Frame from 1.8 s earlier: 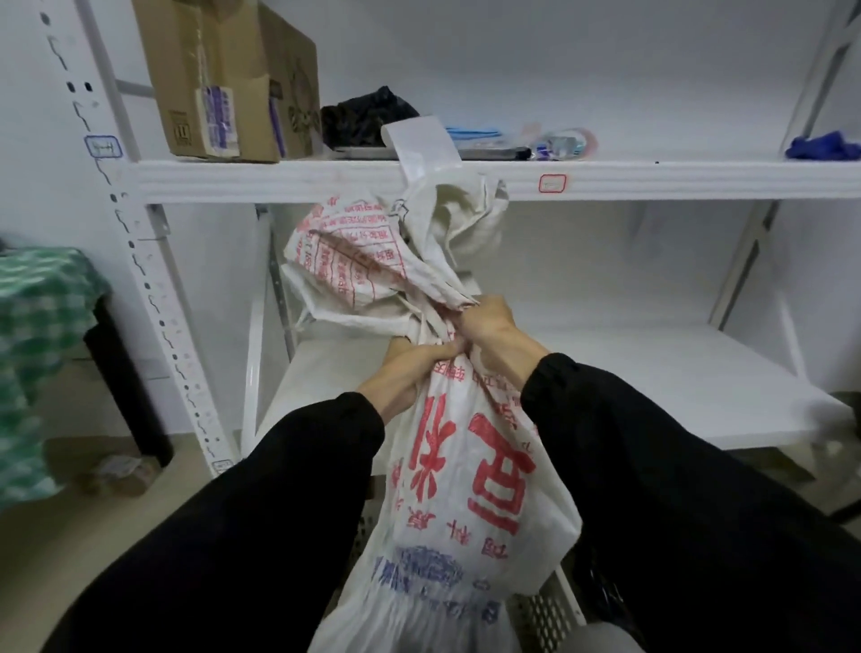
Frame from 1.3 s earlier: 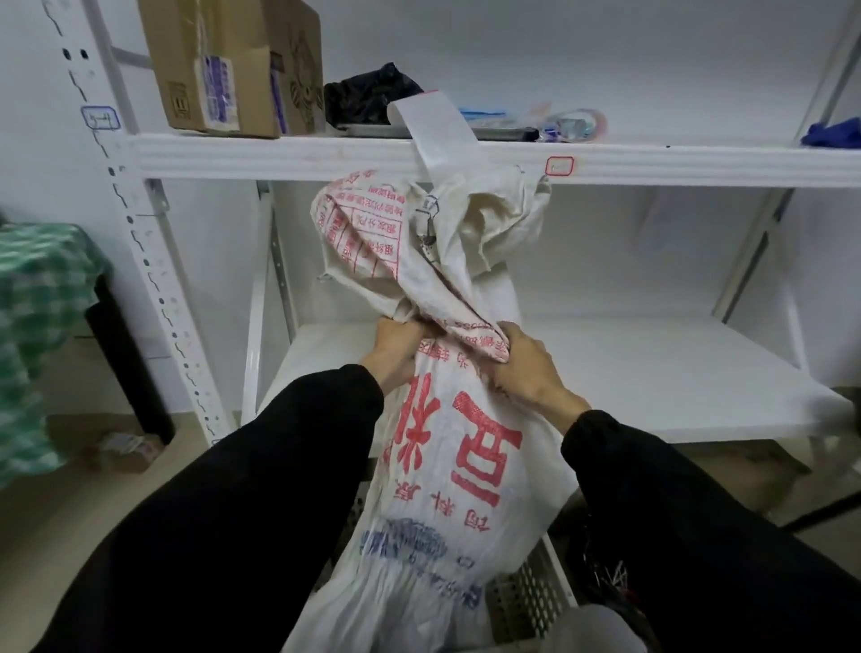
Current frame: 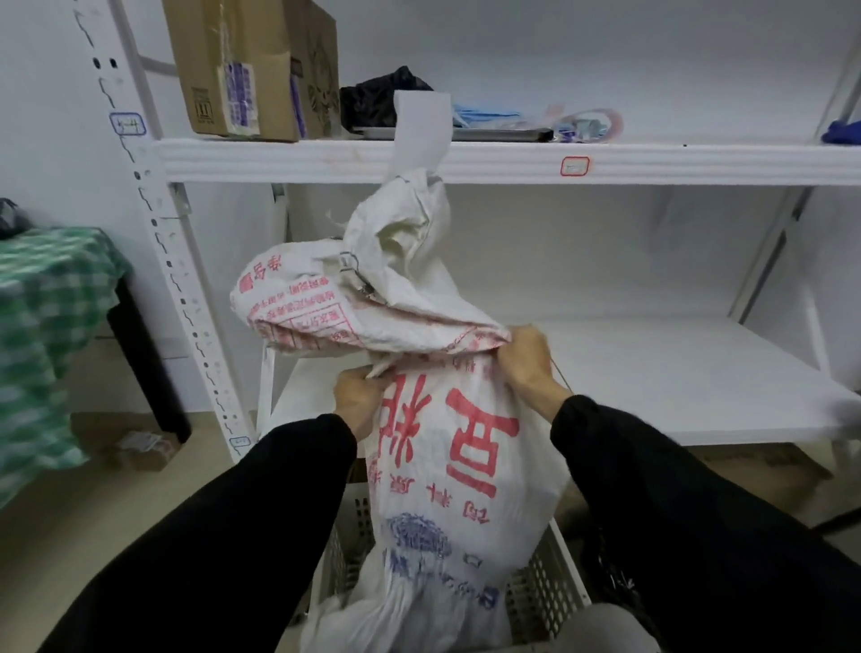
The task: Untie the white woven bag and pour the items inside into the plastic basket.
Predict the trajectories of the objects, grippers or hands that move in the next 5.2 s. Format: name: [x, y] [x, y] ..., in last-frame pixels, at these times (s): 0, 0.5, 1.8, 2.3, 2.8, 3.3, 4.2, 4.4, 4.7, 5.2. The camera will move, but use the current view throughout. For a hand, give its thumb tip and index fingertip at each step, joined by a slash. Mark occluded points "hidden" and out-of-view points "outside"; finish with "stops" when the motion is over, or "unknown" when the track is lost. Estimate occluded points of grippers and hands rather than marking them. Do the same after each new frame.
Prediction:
white woven bag with red and blue print: [437, 417] [441, 377] [442, 358] [436, 379] [438, 381] [433, 396] [438, 419] [437, 419] [433, 417] [427, 419]
left hand: [397, 367]/[392, 366] [386, 314]/[377, 313] [417, 302]/[414, 291] [409, 332]/[404, 322] [398, 330]/[394, 323] [390, 315]/[397, 312] [441, 291]/[432, 305] [439, 297]/[436, 299] [444, 358]/[441, 348] [427, 337]/[419, 330]
right hand: [514, 341]/[506, 352] [536, 300]/[527, 312] [530, 256]/[503, 250] [511, 284]/[496, 291] [515, 294]/[502, 307] [449, 314]/[452, 310] [443, 339]/[460, 315] [440, 348]/[448, 323] [463, 292]/[468, 307] [459, 336]/[464, 339]

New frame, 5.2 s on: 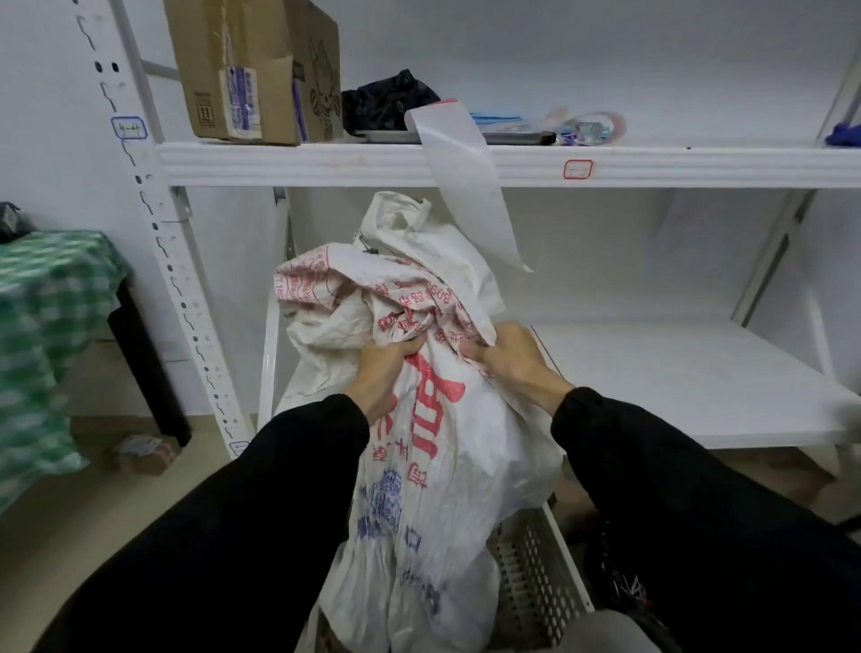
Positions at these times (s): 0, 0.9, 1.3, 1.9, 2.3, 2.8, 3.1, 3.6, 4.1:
white woven bag with red and blue print: [430, 424] [434, 425] [431, 420] [433, 427] [433, 426] [431, 426] [423, 439] [428, 441] [430, 439]
left hand: [431, 341]/[423, 334] [423, 338]/[417, 326] [417, 330]/[410, 317] [400, 348]/[404, 350] [389, 335]/[388, 328] [437, 362]/[430, 347] [417, 343]/[413, 336] [418, 358]/[418, 353] [403, 369]/[394, 359]
right hand: [463, 341]/[468, 343] [465, 301]/[475, 310] [465, 299]/[470, 297] [463, 342]/[468, 339] [491, 317]/[501, 306] [435, 336]/[452, 308] [463, 383]/[478, 368] [423, 384]/[469, 341] [435, 354]/[463, 319]

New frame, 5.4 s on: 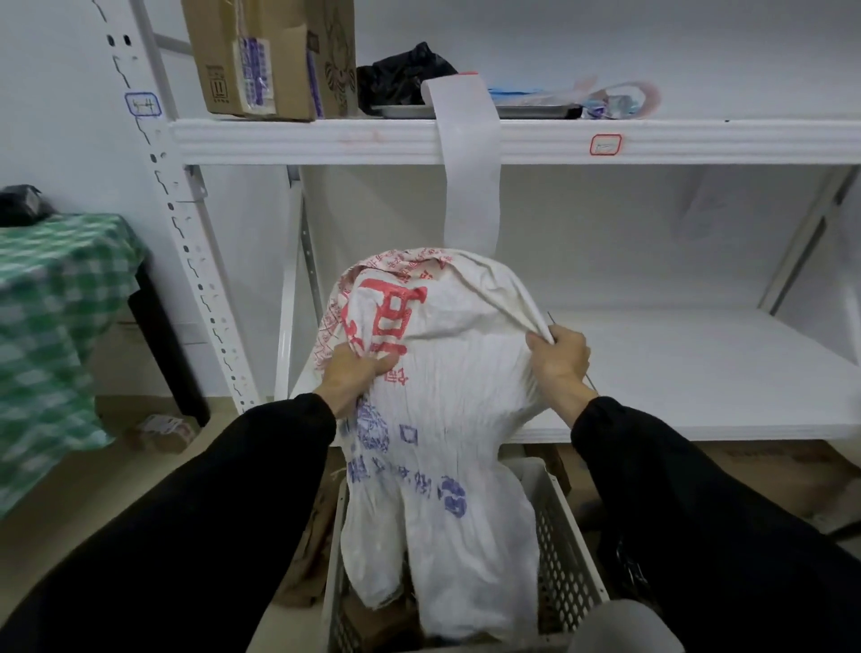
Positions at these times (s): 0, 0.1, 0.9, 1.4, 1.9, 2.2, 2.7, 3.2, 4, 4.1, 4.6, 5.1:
white woven bag with red and blue print: [437, 424] [440, 410] [443, 420] [438, 397] [448, 415] [436, 423] [434, 424] [430, 418] [431, 420] [431, 418] [444, 424] [442, 430]
left hand: [398, 356]/[391, 346] [382, 350]/[374, 338] [416, 353]/[413, 344] [402, 325]/[397, 319] [408, 339]/[409, 331] [409, 349]/[407, 335] [404, 352]/[399, 345] [388, 370]/[384, 364] [436, 367]/[429, 338] [438, 370]/[431, 340] [435, 377]/[424, 359] [452, 406]/[433, 376]
right hand: [536, 336]/[530, 345] [532, 323]/[529, 321] [502, 328]/[499, 329] [532, 317]/[529, 314] [523, 324]/[523, 326] [497, 379]/[515, 362] [476, 386]/[498, 353] [478, 368]/[509, 334] [479, 395]/[498, 365] [496, 389]/[509, 372] [476, 408]/[498, 357] [489, 368]/[499, 355]

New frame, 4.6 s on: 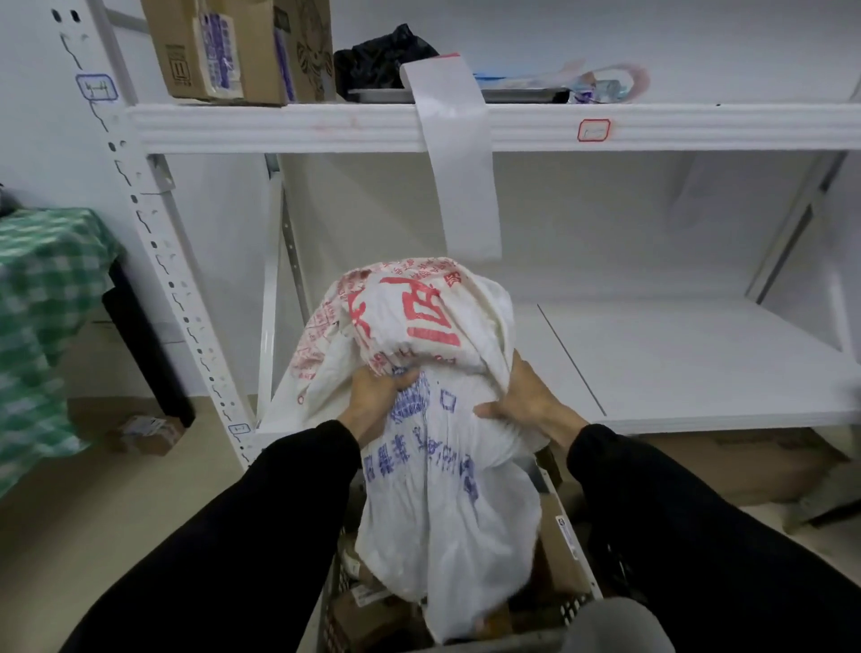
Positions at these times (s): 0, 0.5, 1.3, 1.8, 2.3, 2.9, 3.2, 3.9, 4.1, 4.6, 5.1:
white woven bag with red and blue print: [430, 424] [429, 431] [424, 434] [430, 432] [428, 421] [416, 388] [421, 385] [420, 384] [419, 394] [415, 387] [379, 359]
left hand: [421, 375]/[409, 357] [438, 405]/[419, 374] [411, 397]/[396, 374] [431, 431]/[417, 399] [412, 397]/[413, 385] [396, 355]/[388, 337] [397, 374]/[388, 354] [406, 358]/[409, 348] [387, 355]/[396, 346] [406, 288]/[390, 262] [362, 202]/[344, 180]
right hand: [464, 407]/[486, 353] [476, 365]/[486, 351] [453, 379]/[477, 350] [470, 361]/[483, 340] [439, 424]/[471, 371] [465, 340]/[471, 325] [459, 328]/[467, 311] [438, 352]/[450, 315] [429, 365]/[435, 328] [426, 320]/[434, 276] [408, 212]/[471, 152]

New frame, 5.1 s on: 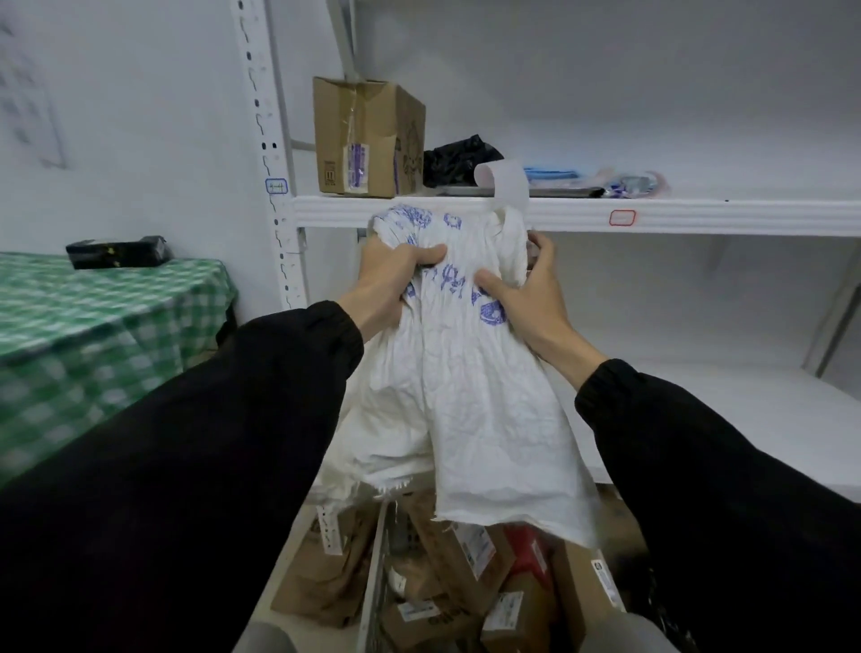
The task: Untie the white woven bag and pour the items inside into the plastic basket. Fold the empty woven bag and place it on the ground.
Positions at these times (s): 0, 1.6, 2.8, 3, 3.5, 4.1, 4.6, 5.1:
white woven bag with red and blue print: [451, 370] [330, 336] [278, 361] [286, 369] [268, 479] [184, 523] [260, 490] [234, 503]
left hand: [449, 263]/[437, 248] [212, 307]/[239, 299] [124, 266]/[169, 282] [154, 436]/[211, 410] [49, 423]/[75, 411] [7, 377]/[19, 383] [136, 424]/[134, 427] [10, 392]/[27, 401]
right hand: [479, 270]/[523, 232] [422, 311]/[428, 320] [358, 332]/[355, 329] [349, 315]/[340, 318] [355, 376]/[348, 375] [271, 421]/[287, 360] [320, 349]/[333, 351] [366, 336]/[382, 347]

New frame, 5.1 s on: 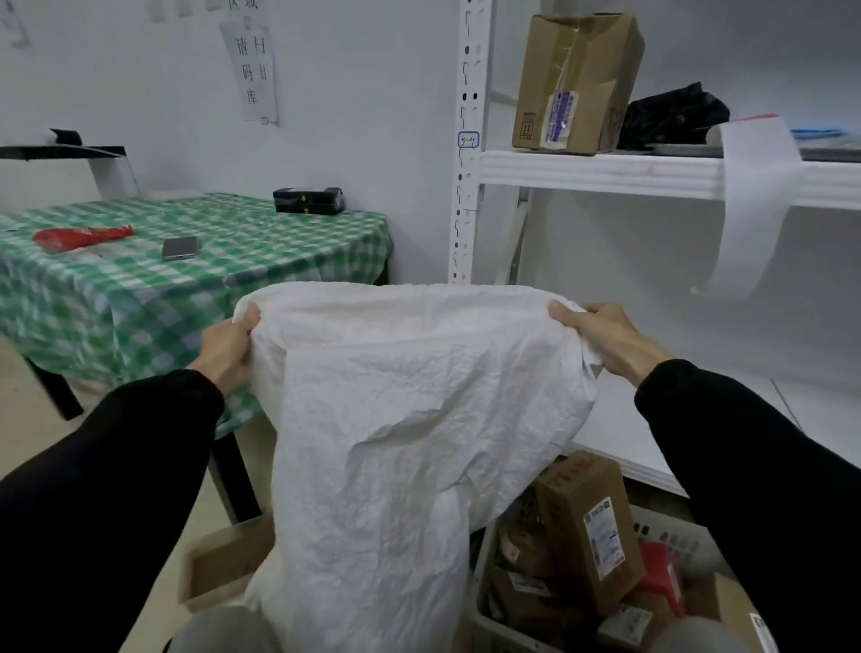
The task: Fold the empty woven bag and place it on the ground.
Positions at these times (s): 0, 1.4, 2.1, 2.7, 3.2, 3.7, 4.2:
white woven bag with red and blue print: [404, 438] [352, 440] [421, 434] [420, 434] [405, 414] [399, 440] [416, 432]
left hand: [259, 305]/[266, 315] [252, 323]/[258, 326] [287, 307]/[276, 315] [286, 338]/[274, 328] [278, 291]/[282, 286] [321, 286]/[335, 288] [271, 308]/[268, 324]
right hand: [548, 306]/[558, 321] [484, 343]/[477, 352] [526, 317]/[539, 314] [564, 317]/[568, 315] [551, 304]/[550, 290] [540, 297]/[529, 296] [583, 296]/[597, 306]

